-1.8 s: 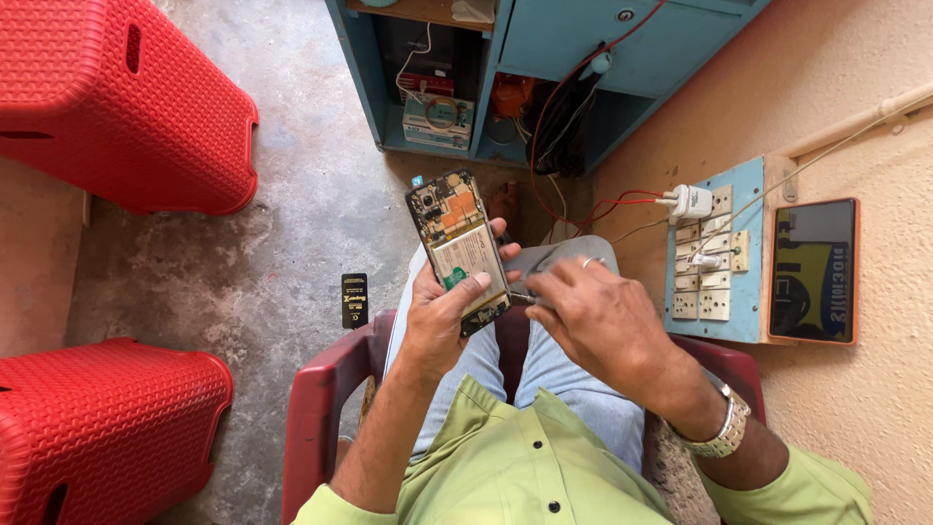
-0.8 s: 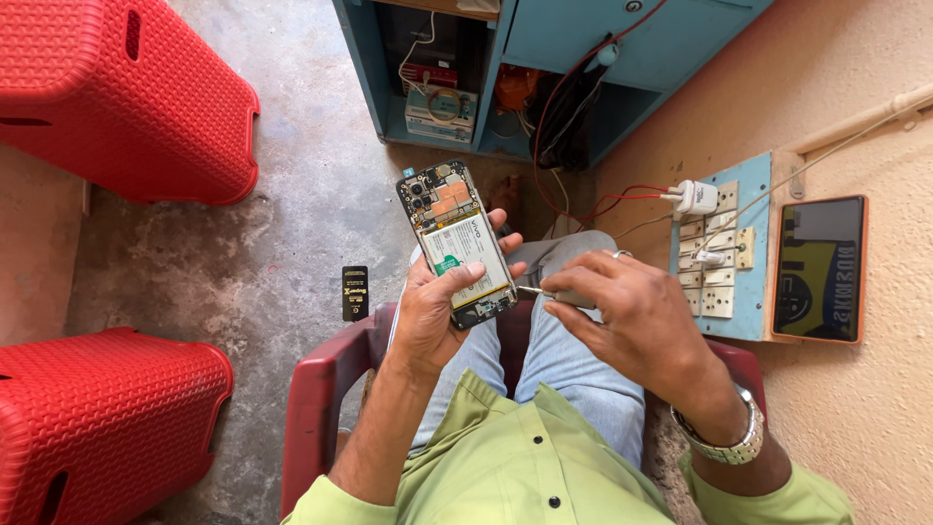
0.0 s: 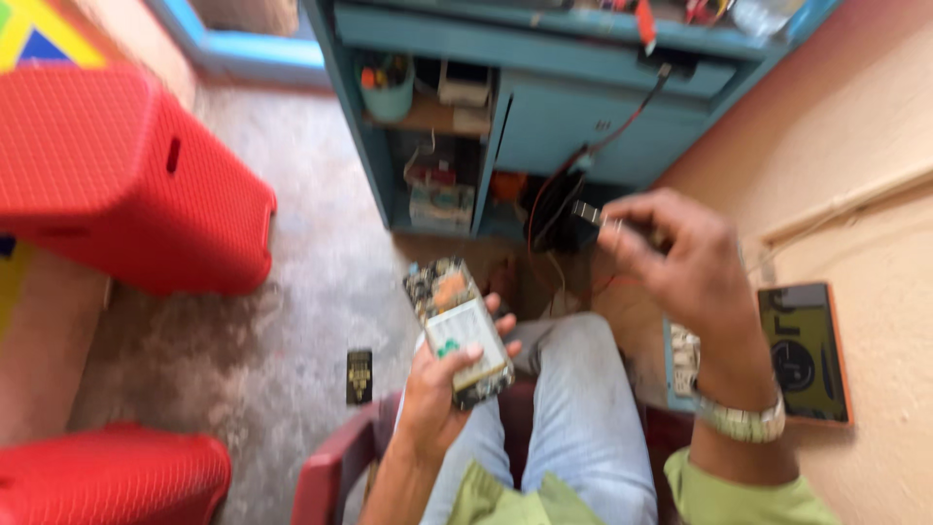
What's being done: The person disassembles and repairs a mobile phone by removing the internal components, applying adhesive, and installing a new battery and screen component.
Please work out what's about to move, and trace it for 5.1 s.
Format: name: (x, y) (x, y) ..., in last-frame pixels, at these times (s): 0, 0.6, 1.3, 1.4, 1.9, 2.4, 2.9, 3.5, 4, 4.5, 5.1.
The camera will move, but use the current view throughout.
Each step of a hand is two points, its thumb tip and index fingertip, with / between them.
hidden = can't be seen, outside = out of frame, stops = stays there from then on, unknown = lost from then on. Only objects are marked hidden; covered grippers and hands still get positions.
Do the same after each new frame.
opened smartphone with exposed battery: (458, 332) (425, 336) (419, 328) (417, 325) (418, 321) (426, 342) (438, 343) stops
small silver screwdriver: (620, 226) outside (550, 158) (547, 191) (529, 373) (533, 397) (517, 388) stops
left hand: (477, 351)/(476, 294) (442, 348)/(433, 302) (437, 337)/(429, 295) (435, 334)/(430, 290) (447, 339)/(438, 286) (457, 362)/(449, 304) (469, 363)/(460, 309) stops
right hand: (605, 236)/(612, 213) outside unknown

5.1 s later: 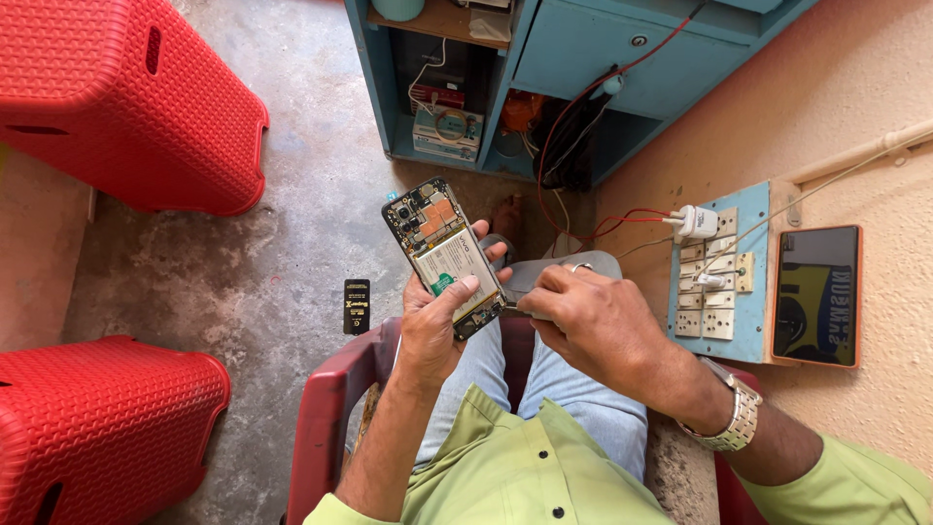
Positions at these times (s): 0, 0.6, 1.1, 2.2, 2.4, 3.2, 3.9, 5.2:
small silver screwdriver: (525, 308) (521, 308) (518, 308) (518, 308) (519, 308) (541, 304) (555, 301) (523, 304)
right hand: (537, 326)/(530, 311) (525, 324)/(534, 311) (525, 325)/(534, 307) (522, 323)/(539, 303) (524, 325)/(537, 299) (523, 314)/(528, 294) (537, 309)/(550, 287) (529, 317)/(535, 298)

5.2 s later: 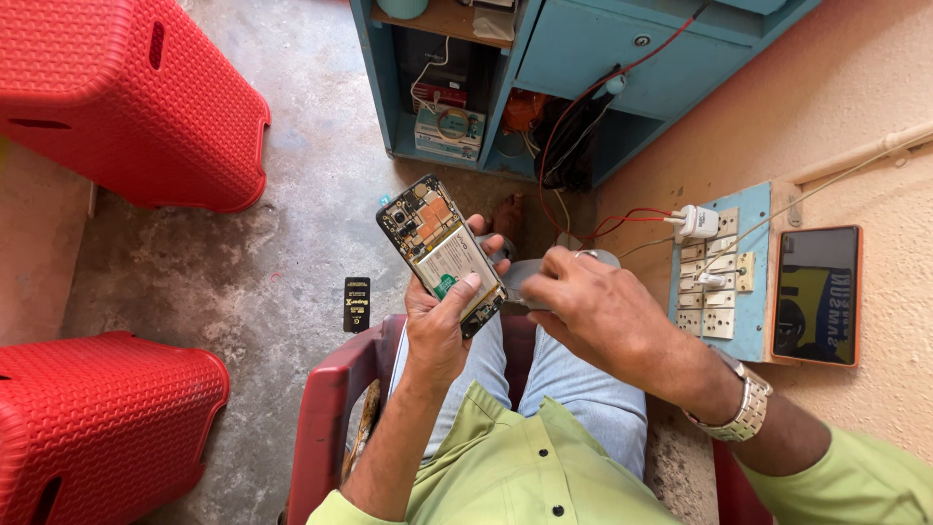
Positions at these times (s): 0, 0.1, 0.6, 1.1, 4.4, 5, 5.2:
opened smartphone with exposed battery: (442, 255) (442, 257) (437, 255) (437, 254) (436, 260) (493, 276) (517, 315)
small silver screwdriver: (525, 303) (523, 301) (528, 298) (540, 299) hidden hidden (594, 285)
black phone rim frame: hidden hidden hidden hidden hidden (565, 267) (540, 313)
black motherboard cover plate: hidden hidden hidden hidden hidden (555, 202) (533, 267)
left hand: (475, 275)/(463, 225) (475, 276)/(462, 226) (471, 274)/(458, 224) (471, 273)/(455, 220) (443, 260)/(449, 229) (496, 276)/(507, 251) (505, 298)/(527, 282)
right hand: (531, 317)/(537, 297) (528, 317)/(537, 295) (531, 316)/(530, 285) (543, 313)/(536, 293) outside (593, 195)/(594, 197) (561, 258)/(557, 253)

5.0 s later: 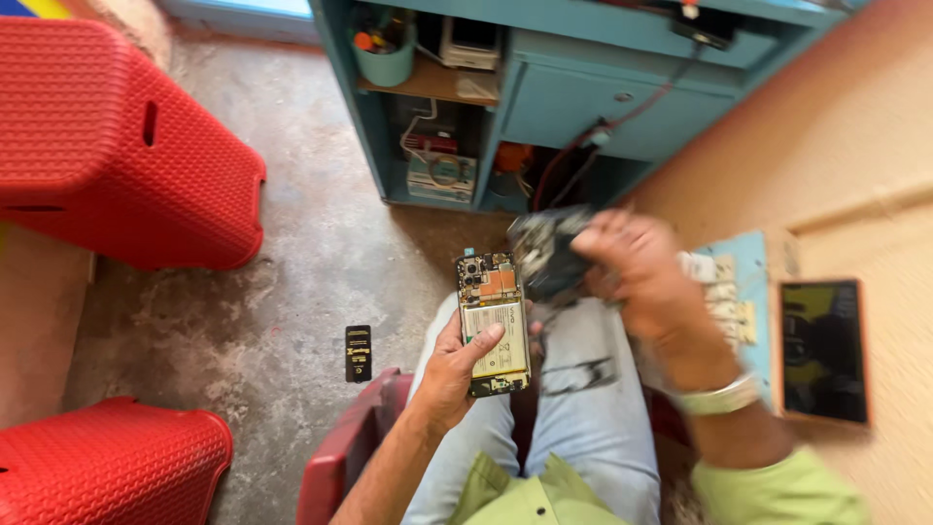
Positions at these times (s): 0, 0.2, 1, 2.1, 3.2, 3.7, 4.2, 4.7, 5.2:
opened smartphone with exposed battery: (493, 324) (519, 362) (515, 372) (521, 385) (529, 376) (538, 393) (537, 390) (535, 398) (508, 362)
small silver screwdriver: hidden (596, 327) (587, 360) (583, 391) (548, 447) (602, 364) (595, 363) (583, 346) (581, 370)
black phone rim frame: (566, 314) (543, 358) (532, 383) (519, 442) (469, 440) (492, 459) (505, 447) (505, 453) (508, 407)
black motherboard cover plate: (551, 248) (533, 310) (525, 343) (514, 400) (502, 413) (537, 355) (536, 361) (534, 359) (496, 322)
left hand: (495, 326)/(505, 296) (506, 347)/(528, 325) (496, 352)/(514, 337) (489, 390)/(517, 343) (491, 385)/(518, 343) (506, 392)/(533, 348) (513, 376)/(532, 361) (512, 376)/(536, 361) (486, 348)/(503, 334)
right hand: (589, 240)/(591, 241) (561, 302)/(557, 295) (558, 345)/(541, 324) (549, 379)/(545, 364) (527, 410)/(527, 397) (561, 350)/(561, 327) (551, 355)/(568, 333) (548, 346)/(552, 323) (508, 442)/(514, 419)

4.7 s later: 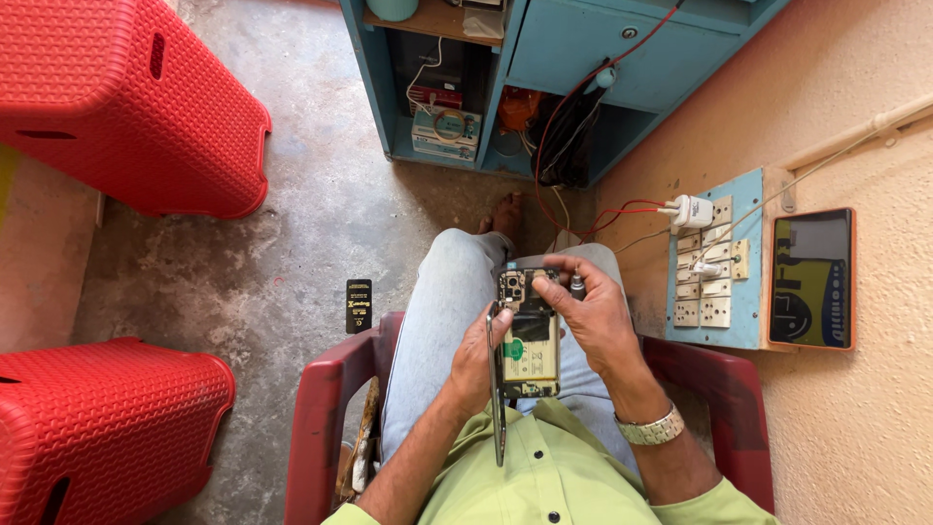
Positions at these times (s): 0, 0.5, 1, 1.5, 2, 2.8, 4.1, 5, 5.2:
opened smartphone with exposed battery: (528, 334) (502, 300) (506, 299) (499, 290) (496, 286) (519, 334) (518, 327) (492, 355) (497, 352)
small silver screwdriver: (576, 286) (573, 306) (570, 327) (568, 307) (577, 327) (586, 293) (599, 323) (551, 355) (560, 355)
black phone rim frame: (497, 385) (501, 340) (508, 306) (499, 287) (496, 286) (519, 334) (518, 327) (492, 355) (497, 352)
black motherboard cover plate: (528, 298) (492, 261) (498, 261) (491, 252) (486, 248) (519, 297) hidden hidden hidden
left hand: (507, 311)/(530, 301) (481, 284)/(498, 274) (459, 275)/(502, 265) (472, 274)/(491, 258) (463, 269)/(484, 252) (487, 306)/(514, 312) (502, 325)/(516, 308) (485, 359)/(490, 338) (487, 364)/(491, 333)
right hand: (541, 284)/(546, 266) (500, 370)/(507, 350) (531, 317)/(538, 283) (526, 302)/(541, 268) (537, 327)/(537, 319) (552, 280)/(547, 282) (547, 325)/(543, 311) (508, 359)/(504, 342) (518, 360)/(514, 346)

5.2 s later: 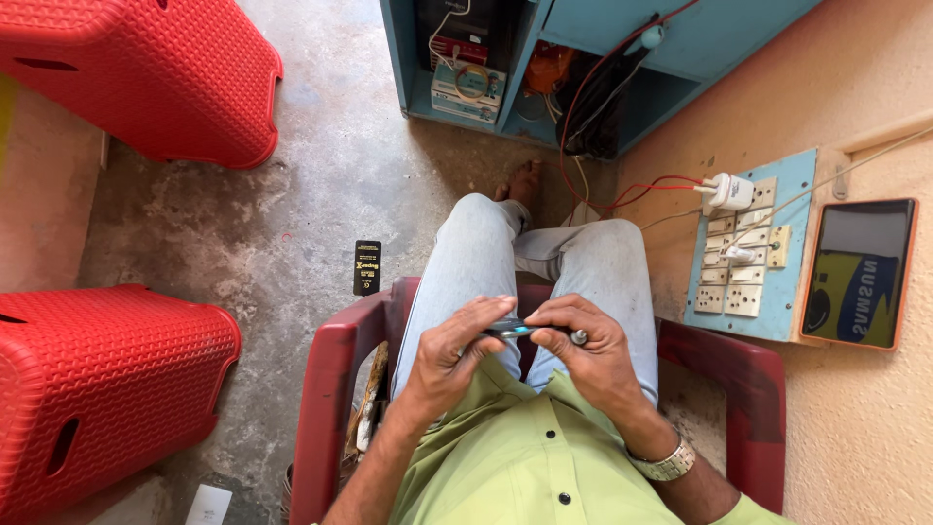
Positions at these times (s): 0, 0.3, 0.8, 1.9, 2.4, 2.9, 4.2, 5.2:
opened smartphone with exposed battery: (513, 330) (535, 332) (543, 320) (507, 341) (482, 337) (483, 340) (494, 345) (514, 345)
small silver screwdriver: (579, 337) (594, 335) (619, 333) (575, 348) (526, 338) (536, 340) (553, 357) (599, 362)
black phone rim frame: (513, 330) (535, 332) (543, 320) (507, 341) (482, 337) (483, 340) (494, 345) (514, 345)
left hand: (503, 341)/(510, 310) (511, 339)/(530, 314) (487, 325)/(505, 304) (485, 348)/(488, 327) (478, 339)/(472, 324) (461, 344)/(467, 325) (485, 360)/(484, 336) (518, 359)/(531, 332)
right hand: (534, 339)/(531, 324) (549, 346)/(549, 321) (576, 327)/(573, 311) (528, 349)/(526, 326) (493, 341)/(492, 326) (500, 350)/(497, 328) (512, 358)/(508, 333) (548, 361)/(551, 336)

